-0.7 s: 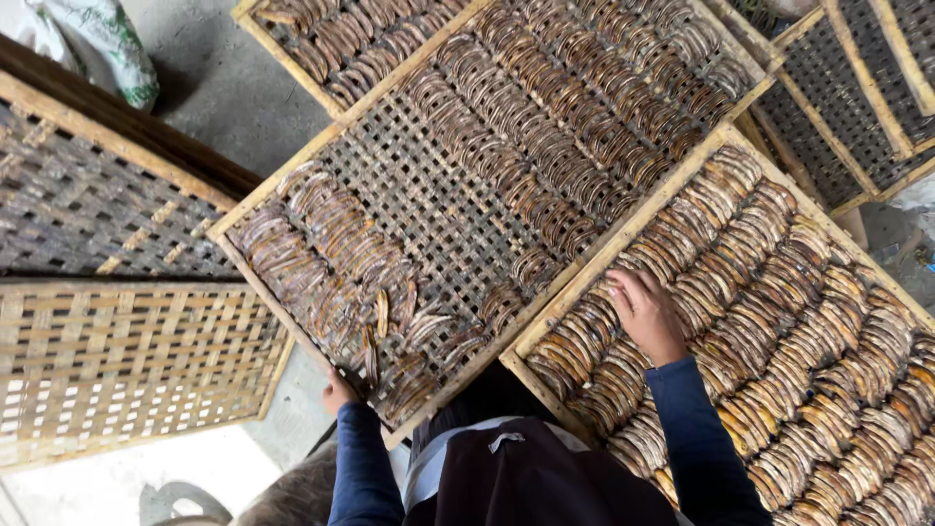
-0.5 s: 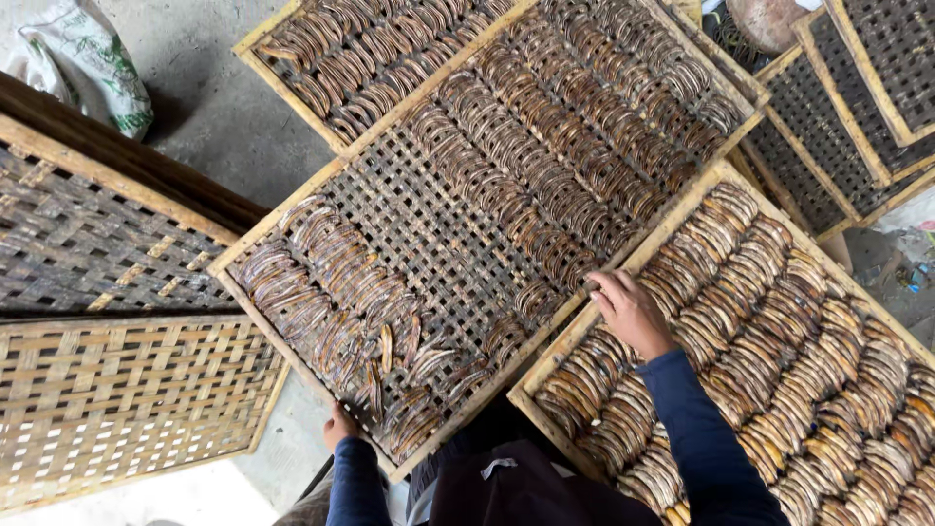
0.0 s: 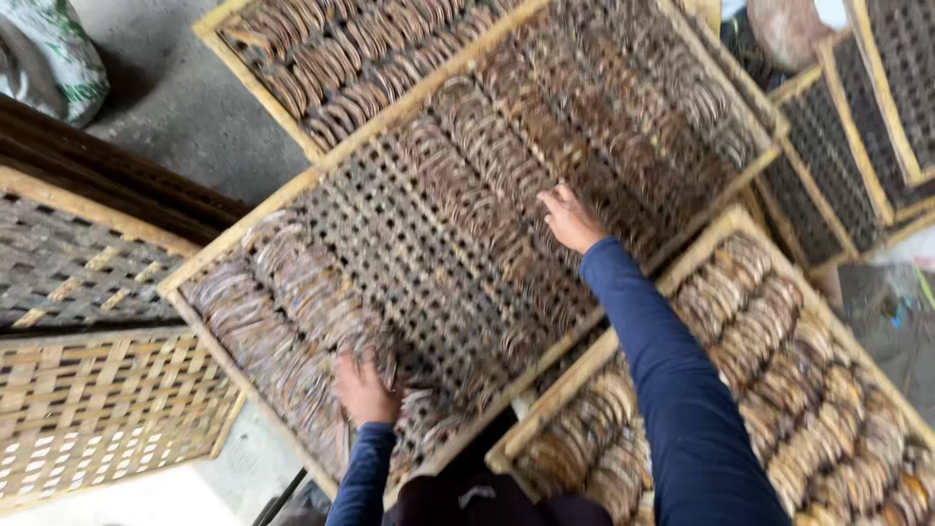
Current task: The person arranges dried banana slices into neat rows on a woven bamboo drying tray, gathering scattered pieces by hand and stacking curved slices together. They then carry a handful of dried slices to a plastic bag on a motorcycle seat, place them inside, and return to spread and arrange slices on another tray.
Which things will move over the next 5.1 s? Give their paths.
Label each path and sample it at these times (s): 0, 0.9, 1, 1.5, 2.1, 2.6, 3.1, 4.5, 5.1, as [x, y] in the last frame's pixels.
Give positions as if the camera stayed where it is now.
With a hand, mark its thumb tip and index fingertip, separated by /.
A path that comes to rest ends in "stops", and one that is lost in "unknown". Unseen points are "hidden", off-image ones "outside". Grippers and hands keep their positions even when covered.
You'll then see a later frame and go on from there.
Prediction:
bunch of dried brown banana slices: [562, 150] [562, 150] [572, 152] [585, 157] [599, 206] [620, 233] [636, 246] [708, 245] hidden
left hand: [400, 371]/[361, 341] [478, 310]/[426, 249] [478, 311]/[426, 250] [480, 313]/[429, 249] [480, 312]/[428, 247] [480, 312]/[427, 247] [479, 312]/[426, 248] [478, 311]/[424, 246] [477, 304]/[424, 240]
right hand: [549, 220]/[542, 198] [463, 89]/[474, 38] [463, 96]/[478, 47] [524, 160]/[519, 107] [588, 210]/[575, 170] [626, 208]/[593, 203] [643, 232]/[623, 230] [705, 261]/[719, 228] outside

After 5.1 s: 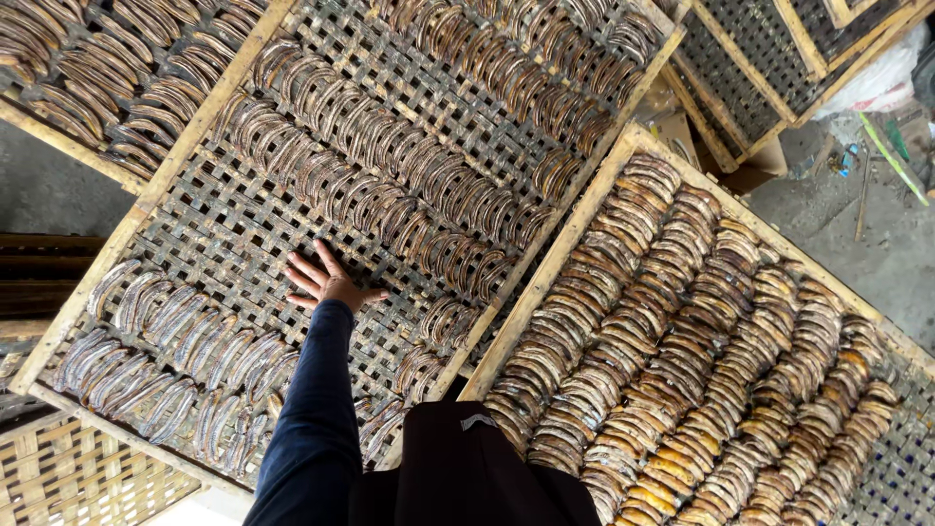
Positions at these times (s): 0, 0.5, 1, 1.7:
bunch of dried brown banana slices: [552, 105] [552, 105] [552, 105] [531, 99]
right hand: [811, 441]/[818, 431] [792, 386]/[803, 381] [546, 61]/[524, 40] [522, 88]/[506, 80]

